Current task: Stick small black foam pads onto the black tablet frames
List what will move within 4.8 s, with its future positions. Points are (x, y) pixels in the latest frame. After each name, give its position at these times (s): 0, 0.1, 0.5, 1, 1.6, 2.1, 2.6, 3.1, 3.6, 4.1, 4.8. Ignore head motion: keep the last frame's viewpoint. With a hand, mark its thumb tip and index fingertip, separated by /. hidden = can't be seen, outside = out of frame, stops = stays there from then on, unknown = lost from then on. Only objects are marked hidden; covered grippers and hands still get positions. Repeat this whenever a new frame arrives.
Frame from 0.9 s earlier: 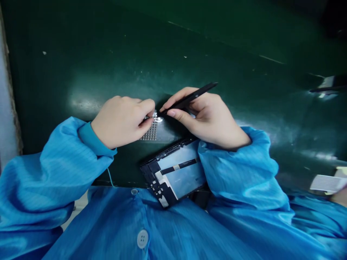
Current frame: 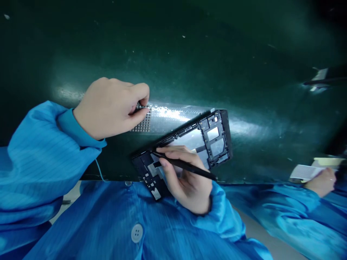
black tweezers: (185, 165) (201, 142) (202, 108) (196, 92) (211, 142) (189, 166) (201, 114) (186, 94) (201, 158) (216, 133) (211, 93)
left hand: (142, 108)/(140, 106) (140, 109)/(141, 107) (140, 111)/(142, 111) (141, 111)/(141, 112) (140, 110)/(140, 112) (143, 109)/(140, 112) (141, 110)/(142, 111) (141, 111)/(144, 111) (143, 110)/(141, 112) (144, 111)/(144, 114) (147, 109)/(148, 112)
right hand: (163, 157)/(165, 154) (164, 140)/(166, 134) (171, 111)/(174, 108) (165, 99)/(167, 96) (183, 137)/(185, 135) (164, 159)/(168, 156) (167, 125)/(169, 119) (155, 107)/(160, 101) (177, 154)/(181, 154) (169, 136)/(170, 129) (186, 108)/(182, 103)

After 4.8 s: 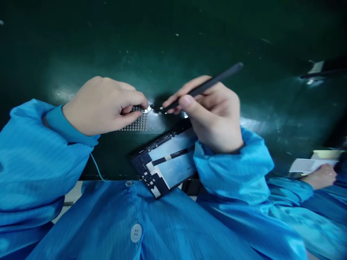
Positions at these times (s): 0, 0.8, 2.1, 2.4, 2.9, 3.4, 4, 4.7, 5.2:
black tablet frame: (179, 152) (179, 152) (179, 152) (179, 152) (179, 152) (184, 149) (183, 146) (187, 165) outside
black tweezers: (202, 87) (233, 110) (240, 128) (254, 120) (176, 99) (277, 165) (264, 169) (298, 43) outside
left hand: (141, 106)/(143, 109) (140, 109)/(143, 109) (139, 108)/(142, 109) (139, 110)/(142, 109) (137, 111)/(140, 109) (170, 156)/(158, 124) (185, 171)/(172, 126) (185, 179)/(190, 145) (134, 93)/(141, 85)
right hand: (178, 103)/(174, 99) (187, 120)/(186, 114) (207, 124)/(211, 122) (196, 122)/(198, 116) (150, 113)/(151, 109) (252, 160)/(251, 157) (237, 164)/(240, 162) (198, 201)/(209, 191) outside

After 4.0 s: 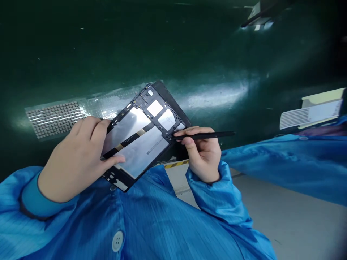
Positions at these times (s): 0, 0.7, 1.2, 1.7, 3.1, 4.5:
black tablet frame: (142, 136) (157, 152) outside outside outside hidden
black tablet frame: hidden outside outside hidden (121, 143) (121, 143)
black tweezers: (205, 135) (186, 12) outside hidden (88, 96) (92, 100)
left hand: (128, 157)/(118, 120) (136, 165)/(130, 133) (48, 104)/(49, 97) (40, 112)/(54, 117) (86, 118)/(83, 120) (82, 115)/(90, 118)
right hand: (184, 137)/(186, 136) (161, 183)/(169, 171) outside unknown

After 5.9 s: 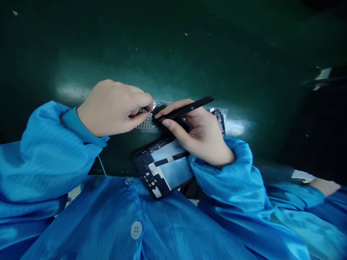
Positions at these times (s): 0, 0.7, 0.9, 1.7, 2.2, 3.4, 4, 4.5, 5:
black tablet frame: (179, 155) (179, 155) (179, 155) (179, 155) (179, 155) (179, 155) (186, 150) (182, 150) (244, 79)
black tweezers: (184, 110) (242, 134) (237, 133) (184, 113) (249, 129) (197, 113) (261, 174) (273, 203) (329, 121)
left hand: (143, 109)/(144, 112) (148, 108)/(148, 112) (148, 108)/(148, 110) (147, 110)/(147, 112) (150, 111)/(152, 108) (148, 112)/(149, 108) (159, 161)/(165, 131) (161, 161)/(165, 132) (204, 131)/(207, 103)
right hand: (162, 120)/(160, 112) (213, 130)/(214, 128) (207, 130)/(210, 127) (160, 124)/(157, 118) (218, 126)/(222, 123) (174, 126)/(170, 121) (237, 168)/(241, 166) (236, 184)/(234, 187) (295, 98)/(294, 89)

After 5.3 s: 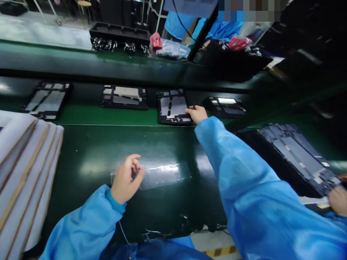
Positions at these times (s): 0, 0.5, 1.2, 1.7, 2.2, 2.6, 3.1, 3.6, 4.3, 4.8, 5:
black tablet frame: (173, 106) (163, 111) (163, 111) (163, 111) (163, 111) (163, 111) (163, 111) hidden hidden hidden hidden
black tablet frame: (125, 97) (117, 97) (177, 223) (171, 213) stops
black tweezers: (194, 108) (197, 127) (209, 198) (152, 161) (163, 168) (173, 211) (154, 163) (151, 163) (177, 209) (153, 166) (151, 166)
left hand: (143, 168)/(141, 158) (134, 156)/(132, 153) (166, 210)/(162, 199) (136, 178)/(136, 177) (137, 176)/(138, 172) stops
right hand: (182, 105)/(185, 105) (127, 104)/(131, 109) (192, 198)/(185, 189) (143, 170)/(142, 166) (155, 177)/(155, 173) (159, 213)/(157, 209) (144, 173)/(145, 169) (142, 172)/(145, 167) (163, 211)/(160, 206) (141, 175)/(144, 169) (140, 177)/(143, 171)

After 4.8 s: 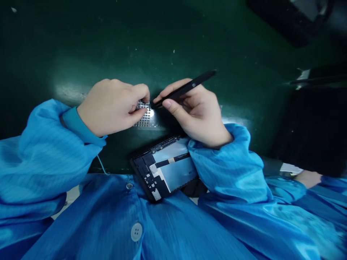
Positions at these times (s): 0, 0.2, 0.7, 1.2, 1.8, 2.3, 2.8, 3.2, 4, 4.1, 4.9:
black tablet frame: (178, 157) (178, 157) (178, 157) (178, 157) (178, 157) (178, 157) (178, 157) (178, 157) (187, 147) (187, 148) (193, 168)
black tweezers: (184, 89) (182, 87) (255, 135) (238, 142) (179, 89) (250, 132) (251, 131) (183, 93) (264, 167) (261, 169) hidden
left hand: (141, 107)/(144, 103) (142, 108)/(144, 104) (141, 104)/(140, 101) (140, 107)/(139, 102) (140, 107)/(140, 101) (140, 106)/(140, 101) (141, 107)/(141, 102) (140, 106)/(142, 101) (159, 155)/(158, 124) (158, 155)/(158, 127) (172, 167)/(171, 138)
right hand: (158, 101)/(159, 95) (154, 103)/(157, 97) (222, 127)/(223, 126) (203, 134)/(208, 127) (157, 102)/(154, 99) (226, 127)/(222, 127) (209, 125)/(208, 121) (159, 105)/(156, 100) (236, 160)/(236, 159) (235, 163)/(235, 162) (189, 192)/(196, 176)

